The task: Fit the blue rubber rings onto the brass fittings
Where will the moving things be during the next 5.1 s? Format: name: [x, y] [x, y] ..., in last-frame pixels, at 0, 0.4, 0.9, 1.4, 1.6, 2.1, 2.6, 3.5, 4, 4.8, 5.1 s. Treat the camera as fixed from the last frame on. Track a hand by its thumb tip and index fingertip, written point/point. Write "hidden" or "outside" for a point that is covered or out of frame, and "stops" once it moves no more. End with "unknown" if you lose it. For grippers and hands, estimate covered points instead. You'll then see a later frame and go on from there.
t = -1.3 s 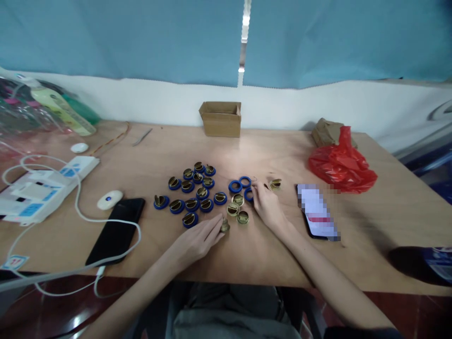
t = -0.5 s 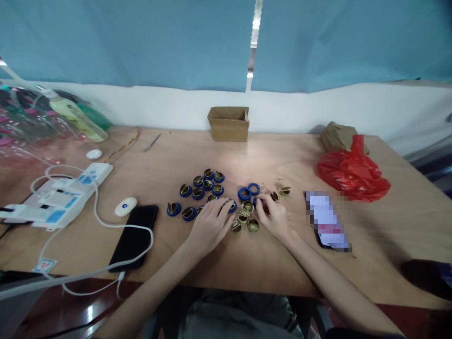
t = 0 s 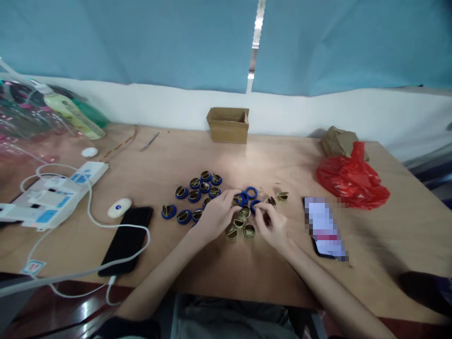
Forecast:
brass fitting: [237, 200] [245, 214] [249, 210] [250, 215] [250, 217] [252, 216] [251, 214] [250, 213] [250, 212] [257, 190] [256, 190]
blue rubber ring: [241, 200] [246, 209] [249, 204] [250, 209] [251, 212] [252, 211] [251, 210] [250, 210] [251, 218] [243, 209] [238, 206]
left hand: [237, 206]/[241, 196] [246, 214]/[249, 203] [250, 217]/[251, 204] [254, 223]/[249, 211] [255, 224]/[251, 211] [250, 220]/[252, 207] [243, 216]/[242, 207] [248, 217]/[243, 210] [247, 219]/[244, 217] [238, 202]/[238, 200] [233, 199]/[233, 202]
right hand: [257, 210]/[254, 208] [247, 219]/[253, 205] [256, 212]/[259, 203] [259, 214]/[258, 206] [258, 215]/[259, 210] [258, 216]/[259, 208] [252, 221]/[258, 210] [256, 216]/[257, 208] [256, 219]/[256, 216] [264, 206]/[261, 190] [261, 207]/[260, 188]

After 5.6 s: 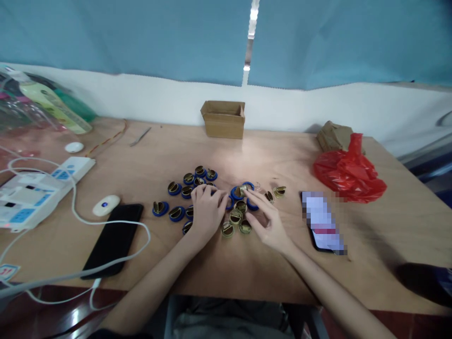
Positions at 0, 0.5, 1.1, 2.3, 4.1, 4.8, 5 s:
brass fitting: [242, 191] [238, 198] [248, 209] [249, 210] hidden [227, 192] [227, 192]
left hand: [226, 194]/[226, 192] [235, 202]/[242, 190] [245, 215]/[254, 203] [247, 216]/[255, 202] unknown
right hand: [248, 213]/[244, 191] [250, 219]/[239, 206] [255, 206]/[255, 200] [248, 212]/[259, 219] [262, 194]/[252, 188] [258, 194]/[251, 187] [257, 193]/[251, 185]

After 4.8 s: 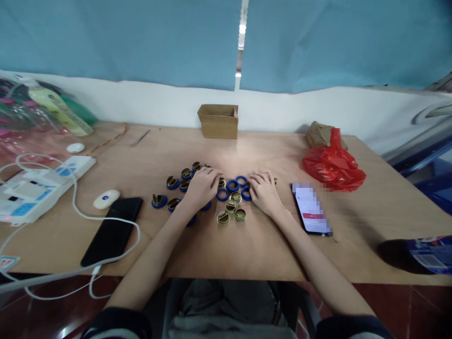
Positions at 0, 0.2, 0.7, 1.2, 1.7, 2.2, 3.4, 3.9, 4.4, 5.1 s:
left hand: [218, 177]/[223, 176] [215, 175]/[220, 174] [217, 177]/[222, 176] [218, 178]/[224, 177] [217, 177]/[222, 176] [219, 179]/[224, 179] [220, 181]/[225, 180] [218, 180]/[223, 179] [204, 187]/[207, 183] [208, 204]/[204, 198]
right hand: [251, 186]/[245, 180] [250, 184]/[244, 178] [246, 186]/[241, 182] [248, 186]/[243, 183] [256, 181]/[251, 180] [252, 186]/[244, 181] [247, 188]/[245, 185] [256, 184]/[253, 183] [267, 180]/[265, 184] [260, 186]/[258, 188]

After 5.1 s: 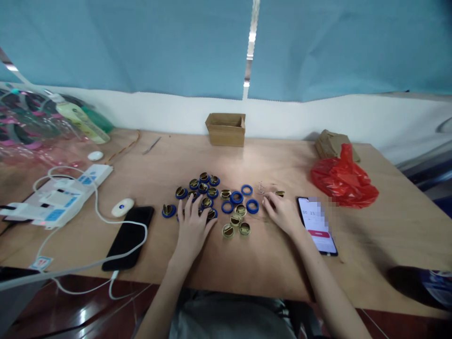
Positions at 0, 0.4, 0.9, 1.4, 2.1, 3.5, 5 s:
brass fitting: [211, 214] [241, 204] [246, 207] [247, 208] [249, 204] [248, 205] [263, 188]
blue rubber ring: [212, 217] [244, 201] [248, 200] [247, 202] [251, 207] [248, 210] [246, 206]
left hand: [214, 216]/[210, 210] [243, 210]/[244, 198] [248, 212]/[249, 194] [248, 214]/[247, 202] [243, 210]/[250, 203] [244, 216]/[240, 207] [245, 198]/[247, 201]
right hand: [266, 199]/[263, 201] [250, 209]/[250, 197] [253, 207]/[251, 196] [256, 207]/[254, 197] [255, 210]/[253, 204] [252, 211]/[255, 209] [272, 196]/[265, 188]

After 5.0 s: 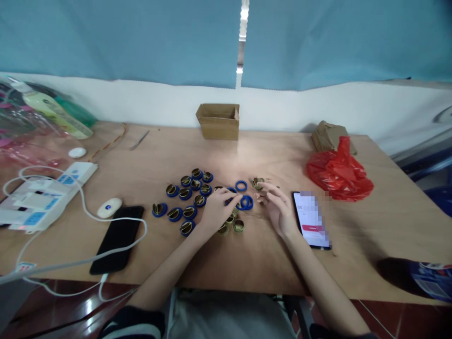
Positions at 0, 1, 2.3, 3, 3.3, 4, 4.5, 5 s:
brass fitting: [257, 185] [245, 191] [249, 199] [220, 177] [224, 176] [224, 181] stops
brass fitting: [206, 188] [206, 188] [206, 188] hidden hidden [206, 189] [223, 186] [240, 201]
blue rubber ring: [206, 190] [206, 190] [206, 190] hidden hidden [207, 191] [225, 187] [240, 196]
left hand: [239, 195]/[240, 198] [242, 189]/[247, 187] [250, 209]/[256, 191] [226, 181]/[224, 172] [226, 181]/[227, 176] [208, 190]/[208, 186] [221, 188]/[219, 191] [240, 202]/[239, 194]
right hand: [266, 193]/[259, 185] [248, 211]/[240, 204] [252, 199]/[257, 210] [260, 192]/[257, 194] [260, 192]/[256, 189] [256, 193]/[252, 189] [249, 200]/[248, 194] [245, 205]/[244, 194]

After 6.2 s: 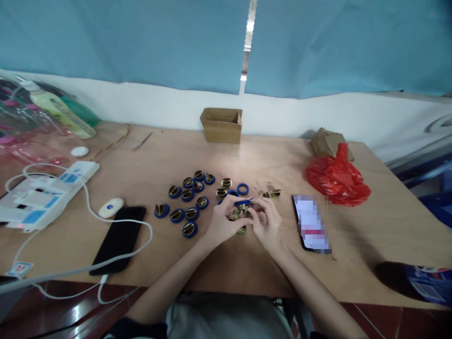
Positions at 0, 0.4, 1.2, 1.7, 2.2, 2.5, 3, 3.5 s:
brass fitting: [242, 209] [243, 209] [243, 202] [246, 203] [255, 198] [246, 204] stops
left hand: [252, 220]/[245, 203] [251, 219]/[247, 202] [240, 207]/[244, 194] [248, 211]/[247, 193] [241, 202]/[243, 189] [245, 205]/[249, 197] [244, 208]/[249, 199] [243, 208]/[250, 201]
right hand: [253, 207]/[251, 202] [254, 208]/[252, 207] [256, 204]/[255, 198] [249, 204]/[254, 210] [251, 203]/[261, 208] [242, 214]/[253, 218] [246, 211]/[253, 214] [249, 207]/[255, 220]

